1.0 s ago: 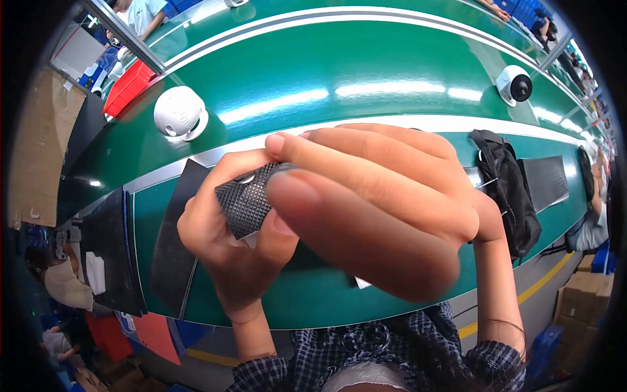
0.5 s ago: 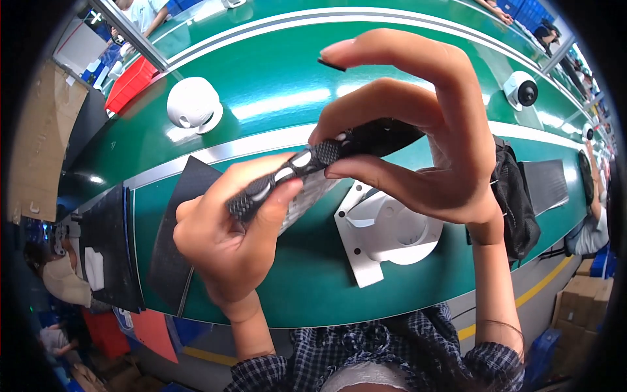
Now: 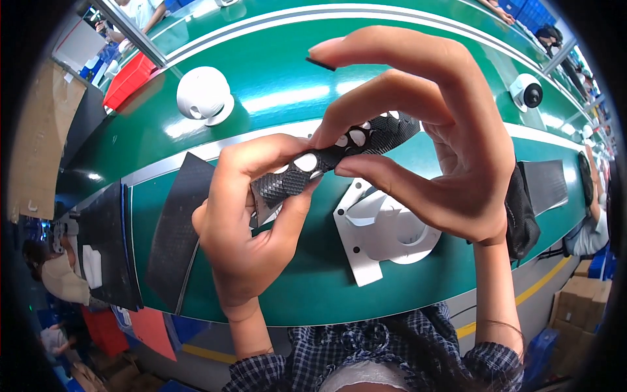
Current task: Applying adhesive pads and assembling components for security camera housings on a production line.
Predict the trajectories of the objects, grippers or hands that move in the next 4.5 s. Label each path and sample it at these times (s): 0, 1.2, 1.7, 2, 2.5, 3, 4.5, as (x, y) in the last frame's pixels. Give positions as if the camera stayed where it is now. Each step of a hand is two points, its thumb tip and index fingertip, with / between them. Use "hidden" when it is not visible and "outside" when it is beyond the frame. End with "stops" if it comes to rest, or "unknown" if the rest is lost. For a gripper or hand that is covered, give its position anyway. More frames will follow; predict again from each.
sheet of black adhesive pads with white backing: (331, 157) (279, 87) (289, 93) (291, 94) (281, 90) (300, 94) (223, 170)
round black adhesive pad: (320, 64) (375, 77) (390, 67) (370, 54) (400, 47) hidden hidden
round black adhesive pad: hidden (294, 105) (345, 85) (327, 92) (368, 63) (383, 37) (313, 240)
round black adhesive pad: hidden hidden hidden (309, 137) (353, 95) (377, 48) hidden
left hand: (307, 177)/(290, 145) (288, 127)/(277, 120) (274, 131)/(273, 111) (270, 139)/(277, 117) (269, 119)/(262, 120) (294, 132)/(300, 121) (143, 125)/(120, 167)
right hand: (352, 153)/outside (455, 130)/(371, 76) (458, 112)/(383, 68) (418, 144)/(362, 82) (437, 106)/(392, 54) (428, 98)/(395, 35) (341, 274)/(319, 262)

